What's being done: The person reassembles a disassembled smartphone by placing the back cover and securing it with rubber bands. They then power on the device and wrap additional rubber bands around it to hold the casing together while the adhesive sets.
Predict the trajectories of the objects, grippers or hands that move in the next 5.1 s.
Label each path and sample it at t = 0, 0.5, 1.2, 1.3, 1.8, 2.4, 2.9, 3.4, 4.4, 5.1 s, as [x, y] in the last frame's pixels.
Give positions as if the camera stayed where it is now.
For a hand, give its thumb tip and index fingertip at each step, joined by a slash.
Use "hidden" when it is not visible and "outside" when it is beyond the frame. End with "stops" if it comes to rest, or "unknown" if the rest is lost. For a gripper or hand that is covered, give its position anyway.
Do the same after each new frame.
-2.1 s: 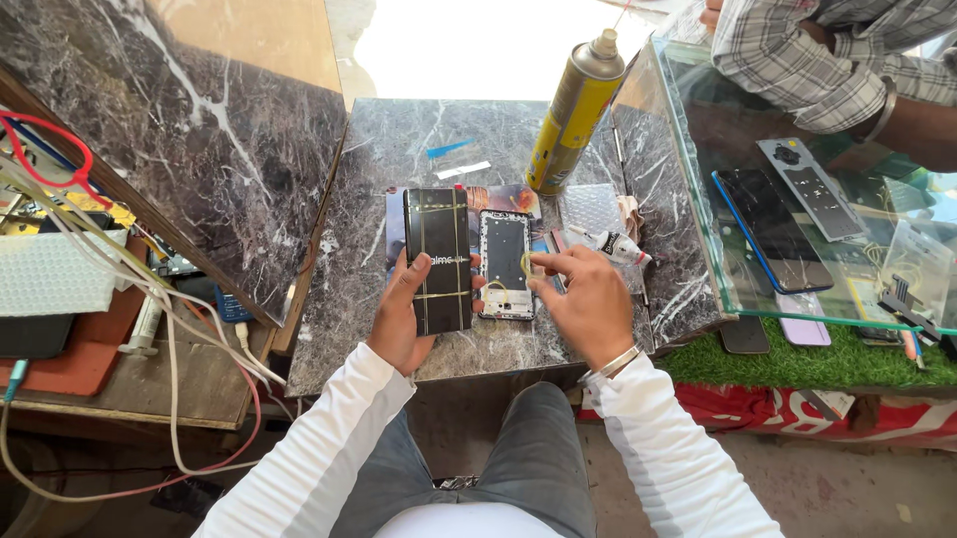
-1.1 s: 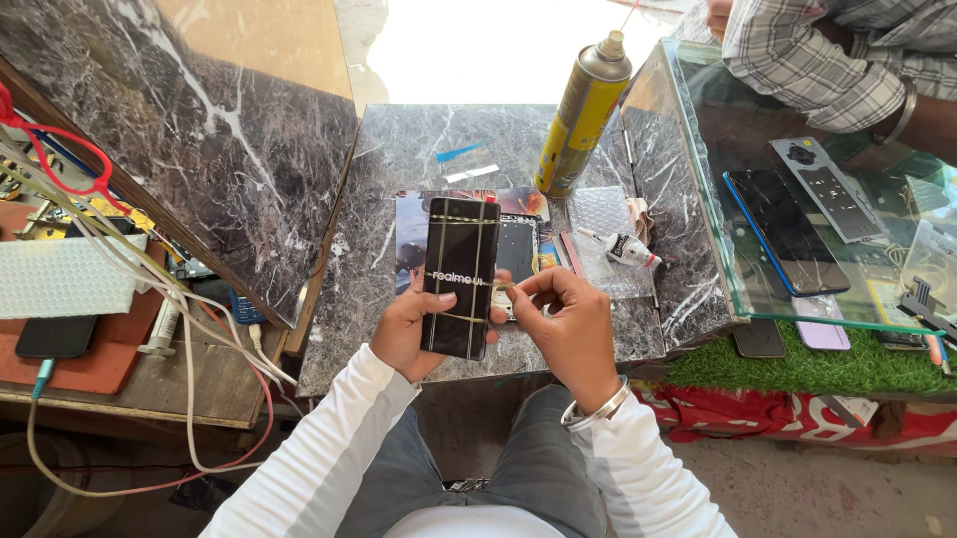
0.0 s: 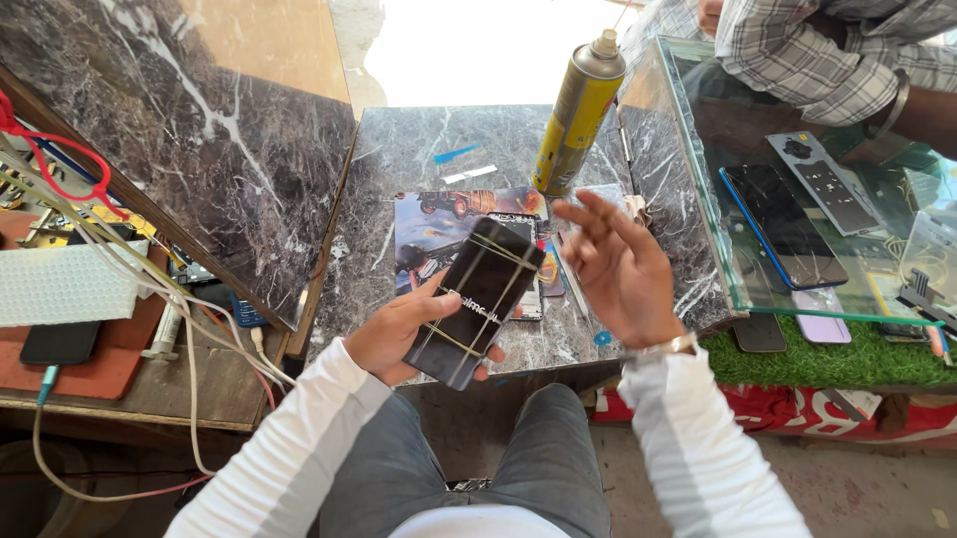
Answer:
black smartphone bound with rubber bands: [474, 302] [499, 344] [497, 349] [497, 351] [496, 353] [477, 302] [478, 308] [474, 306] [481, 335] [497, 334]
yellow rubber band: [547, 239] [495, 245] [493, 249] [495, 251] [494, 255] [545, 259] [544, 265] [587, 275] [522, 299] [560, 334]
left hand: [451, 298]/[492, 264] [488, 337]/[518, 319] [486, 340]/[514, 325] [486, 340]/[514, 326] [485, 341]/[514, 326] [457, 294]/[489, 267] [460, 300]/[490, 269] [435, 268]/[506, 257] [485, 297]/[511, 298] [456, 313]/[515, 292]
right hand: [615, 214]/[576, 198] [508, 224]/[486, 257] [502, 235]/[492, 261] [499, 231]/[494, 261] [498, 236]/[493, 260] [546, 272]/[571, 251] [547, 263]/[570, 251] [654, 251]/[574, 246] [547, 279]/[497, 249] [663, 336]/[644, 345]

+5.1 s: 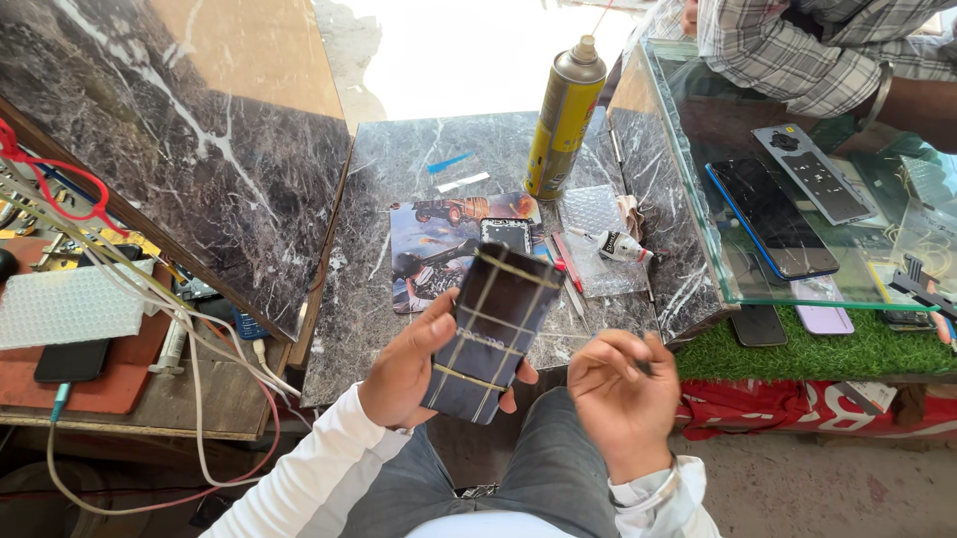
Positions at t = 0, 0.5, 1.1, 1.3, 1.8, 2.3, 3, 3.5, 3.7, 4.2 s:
black smartphone bound with rubber bands: [490, 335] [505, 360] [495, 344] [484, 352] [482, 352] [488, 354] [473, 332] [474, 334] [474, 333] [482, 327]
yellow rubber band: [556, 335] [529, 363] [516, 334] [489, 329] [486, 331] [491, 337] [476, 312] [475, 317] [474, 316] [483, 311]
left hand: [449, 315]/[507, 293] [480, 390]/[491, 353] [477, 340]/[501, 321] [432, 300]/[509, 312] [433, 300]/[514, 322] [444, 307]/[523, 323] [427, 302]/[494, 302] [428, 331]/[471, 286] [428, 334]/[475, 289] [433, 330]/[479, 283]
right hand: [658, 332]/[640, 342] [551, 408]/[512, 336] [540, 353]/[553, 329] [530, 368]/[543, 337] [528, 373]/[536, 346] [541, 359]/[549, 342] [531, 356]/[526, 342] [518, 364]/[513, 349] [518, 363]/[515, 353] [529, 355]/[526, 342]

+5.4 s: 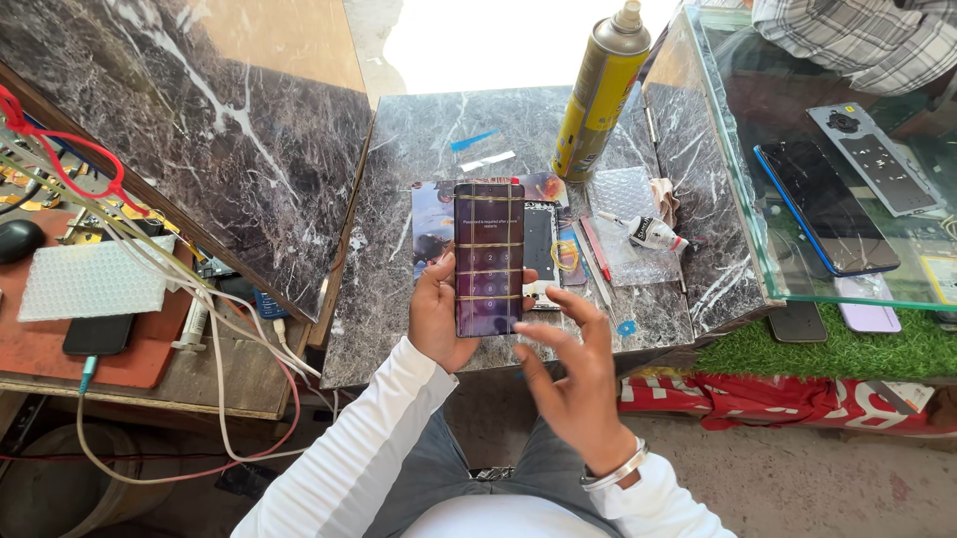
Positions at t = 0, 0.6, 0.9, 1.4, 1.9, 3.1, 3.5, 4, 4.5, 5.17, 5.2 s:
black smartphone bound with rubber bands: [489, 260] [489, 264] [492, 269] [490, 269] [486, 260] [511, 269] [513, 277] [516, 286] [521, 297] [516, 312] [516, 311]
yellow rubber band: [489, 247] [489, 251] [492, 257] [490, 255] [485, 245] [497, 267] [498, 274] [497, 287] [501, 297] [494, 318] [495, 318]
left hand: [450, 252]/[502, 236] [446, 262]/[493, 248] [449, 262]/[499, 249] [448, 261]/[488, 238] [445, 253]/[495, 240] [384, 269]/[475, 246] [410, 283]/[472, 254] [416, 268]/[472, 257] [419, 293]/[469, 287] [438, 318]/[470, 314] [438, 318]/[469, 314]
right hand: [521, 349]/[525, 325] [517, 326]/[542, 268] [511, 321]/[530, 266] [509, 317]/[532, 260] [519, 316]/[539, 274] [588, 273]/[590, 243] [590, 287]/[595, 255] [587, 291]/[596, 259] [590, 304]/[600, 279] [583, 300]/[586, 270] [582, 299]/[584, 269]

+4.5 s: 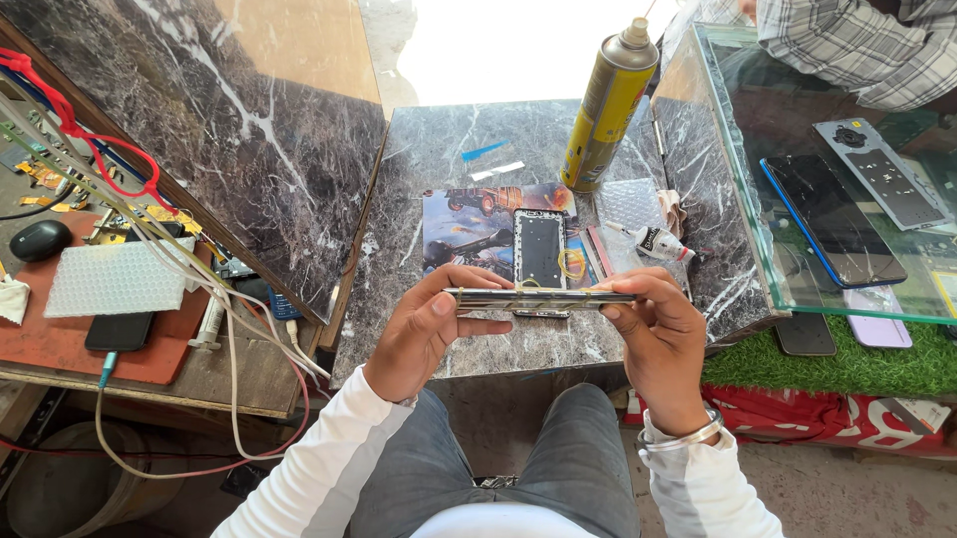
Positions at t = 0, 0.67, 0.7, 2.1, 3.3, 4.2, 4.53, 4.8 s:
black smartphone bound with rubber bands: [538, 300] [533, 315] [533, 315] [530, 315] [462, 281] [440, 279] [429, 283] [454, 279]
yellow rubber band: [519, 300] [512, 321] [512, 321] [509, 322] [464, 274] [442, 277] [432, 286] [455, 296]
left hand: [442, 294]/[489, 290] [459, 318]/[488, 316] [459, 318]/[487, 316] [450, 306]/[487, 315] [422, 262]/[480, 259] [407, 260]/[466, 250] [410, 261]/[449, 250] [421, 257]/[473, 241]
right hand: [605, 310]/[615, 285] [598, 305]/[601, 276] [596, 305]/[600, 276] [597, 304]/[599, 268] [679, 408]/[678, 398] [681, 376]/[680, 376] [686, 371]/[685, 371] [691, 363]/[691, 362]

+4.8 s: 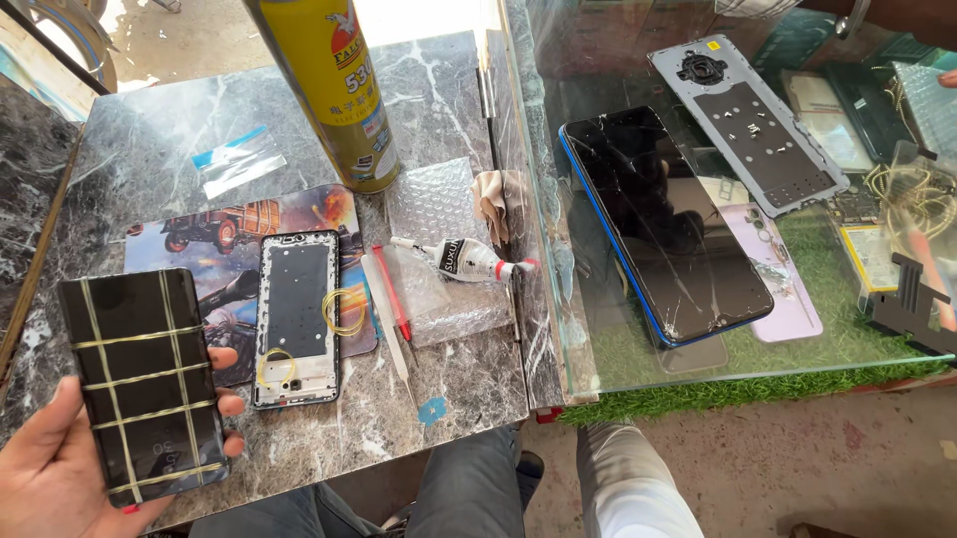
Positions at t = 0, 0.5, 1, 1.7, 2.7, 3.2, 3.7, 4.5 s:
black smartphone bound with rubber bands: [145, 386] [150, 386] [117, 423] outside outside outside outside outside
yellow rubber band: [151, 409] [155, 416] [126, 455] outside outside outside outside outside
yellow rubber band: hidden hidden [578, 484] [249, 499] outside outside outside outside
left hand: [73, 368]/[175, 319] [82, 377]/[189, 320] [39, 450]/[176, 334] outside/[169, 521] outside outside outside outside
right hand: [591, 352]/[592, 351] [604, 347]/[604, 344] [592, 469]/[588, 465] [268, 488]/[273, 479] outside outside outside/[298, 531] outside

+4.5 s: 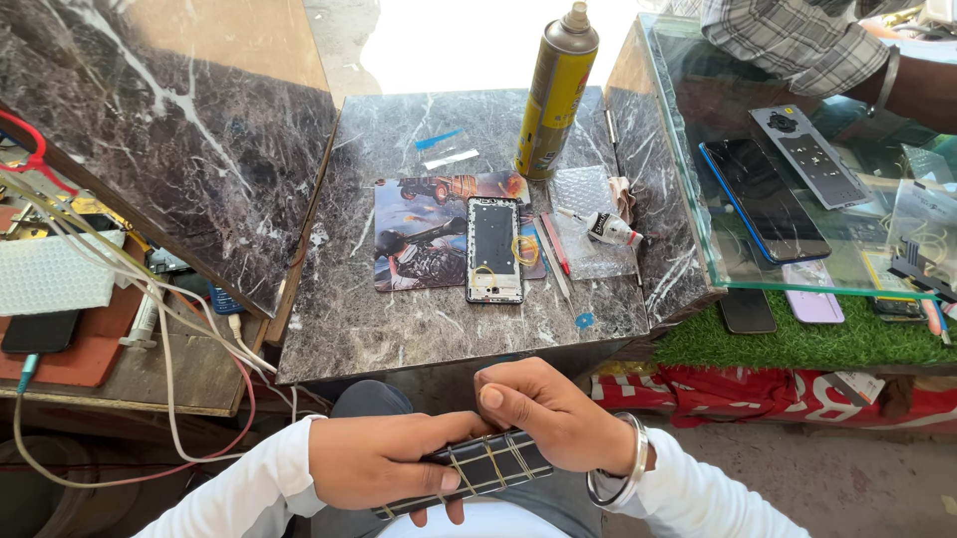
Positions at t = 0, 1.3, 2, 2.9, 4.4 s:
black smartphone bound with rubber bands: [471, 471] [450, 406] [472, 410] [389, 275] [385, 276]
yellow rubber band: [458, 471] [442, 426] [457, 412] [389, 254] [382, 258]
yellow rubber band: [508, 447] [476, 368] [516, 401] [393, 309] [392, 312]
left hand: [454, 477]/[502, 454] [444, 386]/[489, 350] [373, 321]/[473, 373] [328, 244]/[437, 236] [332, 253]/[423, 228]
right hand: [485, 392]/[514, 422] [533, 373]/[550, 371] [526, 392]/[511, 361] [532, 269]/[523, 244] [479, 287]/[481, 272]

